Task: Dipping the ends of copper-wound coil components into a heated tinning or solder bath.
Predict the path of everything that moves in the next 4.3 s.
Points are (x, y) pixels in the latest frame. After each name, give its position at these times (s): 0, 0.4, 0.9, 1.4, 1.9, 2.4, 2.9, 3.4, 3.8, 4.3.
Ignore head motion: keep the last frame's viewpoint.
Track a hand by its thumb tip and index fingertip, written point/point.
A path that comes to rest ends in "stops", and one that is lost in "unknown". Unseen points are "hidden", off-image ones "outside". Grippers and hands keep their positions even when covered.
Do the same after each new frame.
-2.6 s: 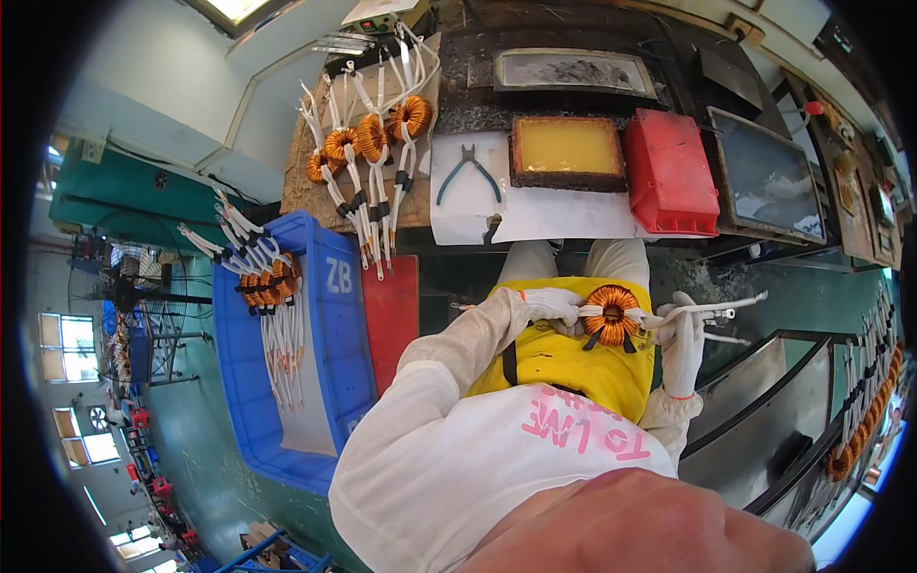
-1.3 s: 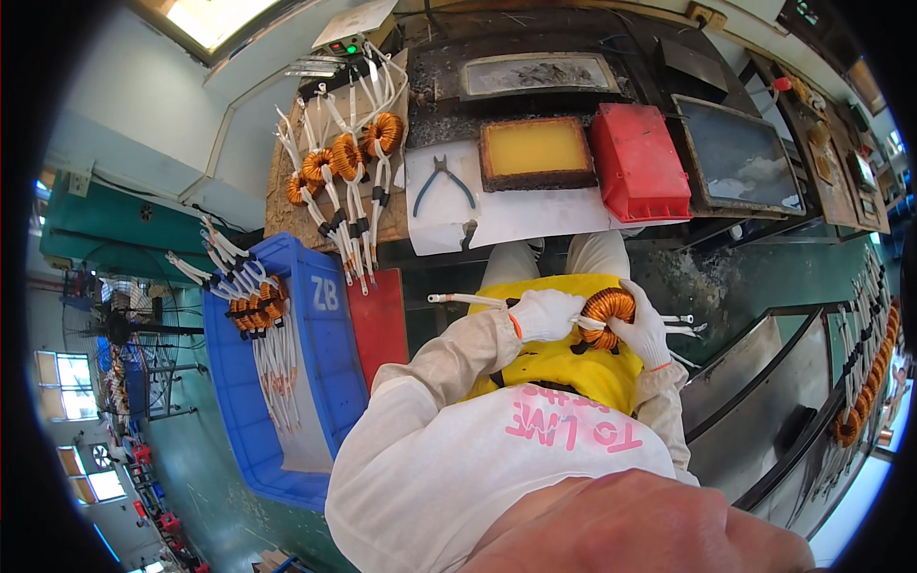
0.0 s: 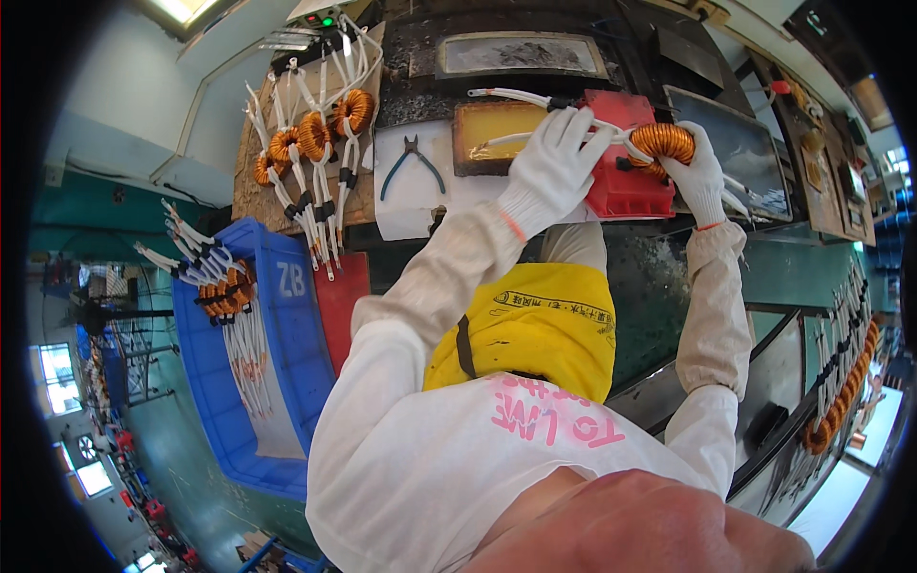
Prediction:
copper toroidal coil with white leads: (661, 145) (661, 143) (662, 145) (661, 146) (660, 145) (644, 123) (639, 111) stops
left hand: (588, 170)/(609, 132) (588, 131)/(588, 118) (586, 137)/(587, 130) (587, 138)/(588, 131) (585, 133)/(586, 126) (579, 94)/(581, 91) (582, 81)/(584, 78) (584, 81)/(587, 78) stops

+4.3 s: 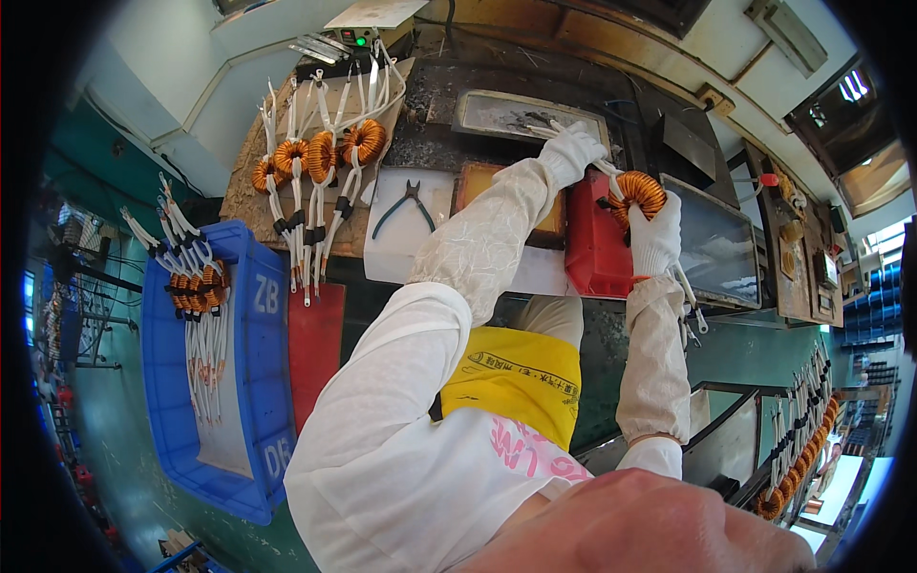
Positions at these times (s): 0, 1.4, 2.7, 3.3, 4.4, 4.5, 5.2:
copper toroidal coil with white leads: (636, 196) (636, 198) (635, 197) (645, 215) (656, 232) (666, 241) (695, 361)
left hand: (591, 159)/(599, 156) (594, 160)/(600, 158) (594, 159)/(600, 157) (606, 173)/(607, 170) (621, 180)/(624, 174) (636, 188)/(645, 180) (595, 283)/(621, 268)
right hand: (635, 203)/(662, 195) (635, 205)/(663, 195) (634, 203)/(663, 194) (643, 221)/(671, 213) (652, 237)/(682, 232) (665, 244)/(693, 242) (709, 364)/(704, 358)

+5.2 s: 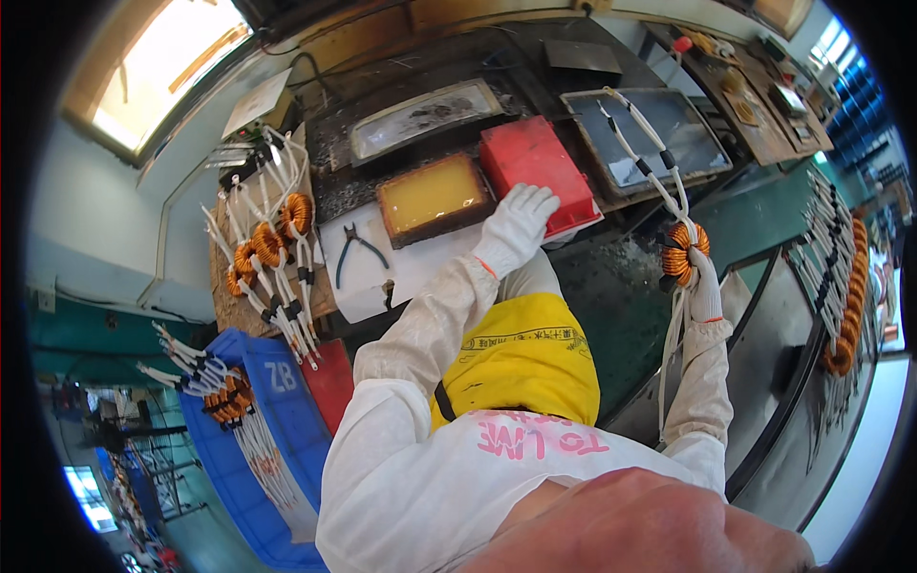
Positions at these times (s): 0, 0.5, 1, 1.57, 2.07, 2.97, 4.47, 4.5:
copper toroidal coil with white leads: (683, 252) (688, 323) (678, 343) (671, 348) (663, 351) (717, 280) (829, 346) (830, 360)
left hand: (541, 228)/(555, 203) (537, 228)/(553, 201) (535, 225)/(553, 199) (665, 267)/(692, 252) (665, 282)/(688, 275) (554, 312)/(574, 299) (496, 316)/(509, 299) (497, 316)/(509, 299)
right hand: (699, 248)/(692, 244) (688, 314)/(666, 316) (682, 337)/(652, 345) (674, 345)/(644, 352) (670, 348)/(636, 356) (721, 278)/(728, 271) (831, 359)/(849, 342) (832, 375)/(851, 358)

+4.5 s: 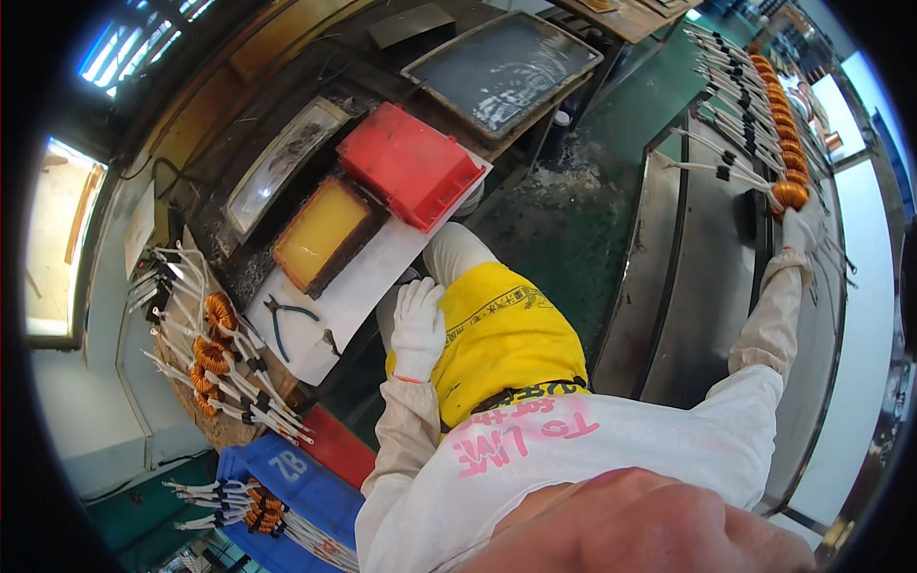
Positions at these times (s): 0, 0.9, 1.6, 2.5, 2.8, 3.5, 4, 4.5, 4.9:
copper toroidal coil with white leads: (788, 196) (802, 277) (793, 193) (798, 222) stops
left hand: (437, 311)/(439, 290) (461, 305)/(466, 287) (474, 300)/(479, 283) (489, 293)/(491, 280) (475, 289)/(476, 278) (384, 337)/(379, 326) (352, 337)/(348, 325) (234, 351)/(214, 357) (223, 340)/(216, 361)
right hand: (797, 209)/(809, 186) (797, 270)/(825, 282) (784, 196)/(809, 203) (783, 202)/(783, 202) (738, 198)/(750, 203) (455, 273)/(438, 282) stops

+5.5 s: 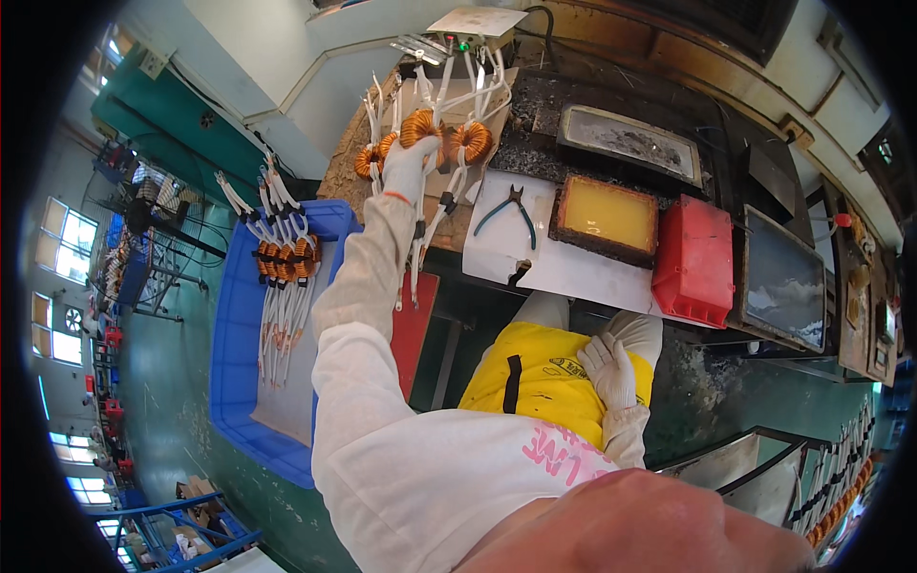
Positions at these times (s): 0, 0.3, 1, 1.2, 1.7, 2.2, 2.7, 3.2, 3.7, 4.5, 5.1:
copper toroidal coil with white leads: (424, 136) (474, 201) (600, 382) (599, 379) (598, 379) (598, 380) (600, 380) (601, 381) (599, 380) (607, 396) (640, 394)
left hand: (431, 139)/(419, 140) (460, 218)/(475, 193) (600, 381)/(600, 378) (601, 372)/(604, 377) (603, 371)/(606, 377) (602, 370)/(605, 377) (602, 370)/(606, 376) (599, 371)/(604, 375) (604, 371)/(606, 378) (612, 407)/(606, 380) (598, 409)/(610, 392)
right hand: (621, 342)/(603, 334) (630, 352)/(610, 339) (669, 408)/(665, 396) (670, 382)/(664, 370) (673, 393)/(670, 388) (670, 396)/(663, 396) (666, 398)/(664, 388) (690, 397)/(675, 382) (685, 395)/(673, 388) (606, 401)/(622, 374) (638, 405)/(658, 386)

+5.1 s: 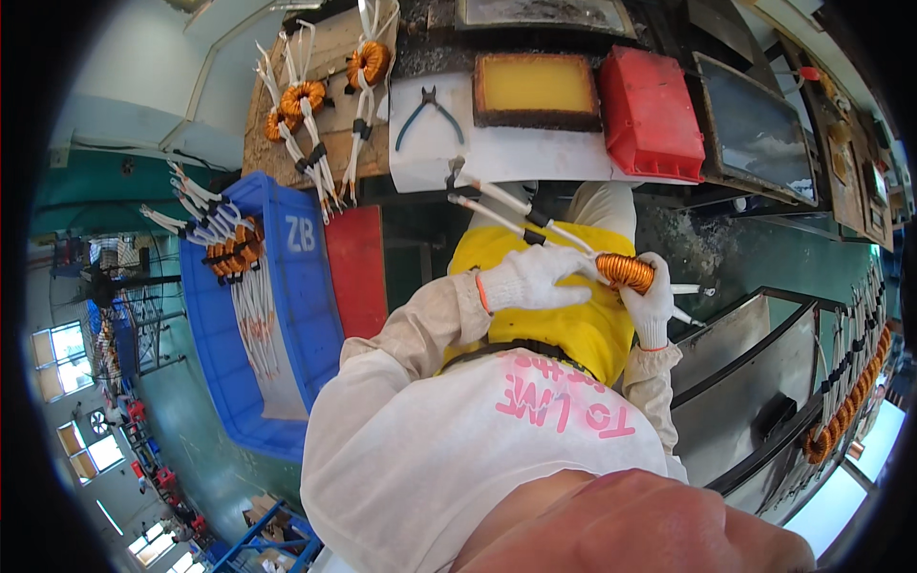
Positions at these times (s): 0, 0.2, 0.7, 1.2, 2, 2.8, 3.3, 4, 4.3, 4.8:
copper toroidal coil with white leads: (623, 271) (622, 271) (623, 273) (624, 272) (624, 272) (698, 165) (700, 112) (715, 133) (720, 140) (714, 135)
left hand: (581, 298)/(589, 276) (559, 291)/(557, 279) (509, 199)/(526, 209) (498, 194)/(518, 201) (534, 219)/(543, 210) (526, 210)/(544, 205) (454, 185)/(465, 181) (334, 78)/(334, 73) (335, 85)/(335, 80) (355, 23)/(353, 21)
right hand: (628, 283)/(644, 258) (627, 281)/(643, 256) (625, 283)/(644, 258) (626, 283)/(644, 258) (624, 285)/(641, 257) (701, 180)/(720, 147) (704, 122)/(716, 94) (720, 142)/(734, 113) (724, 151)/(739, 120) (719, 146)/(733, 115)

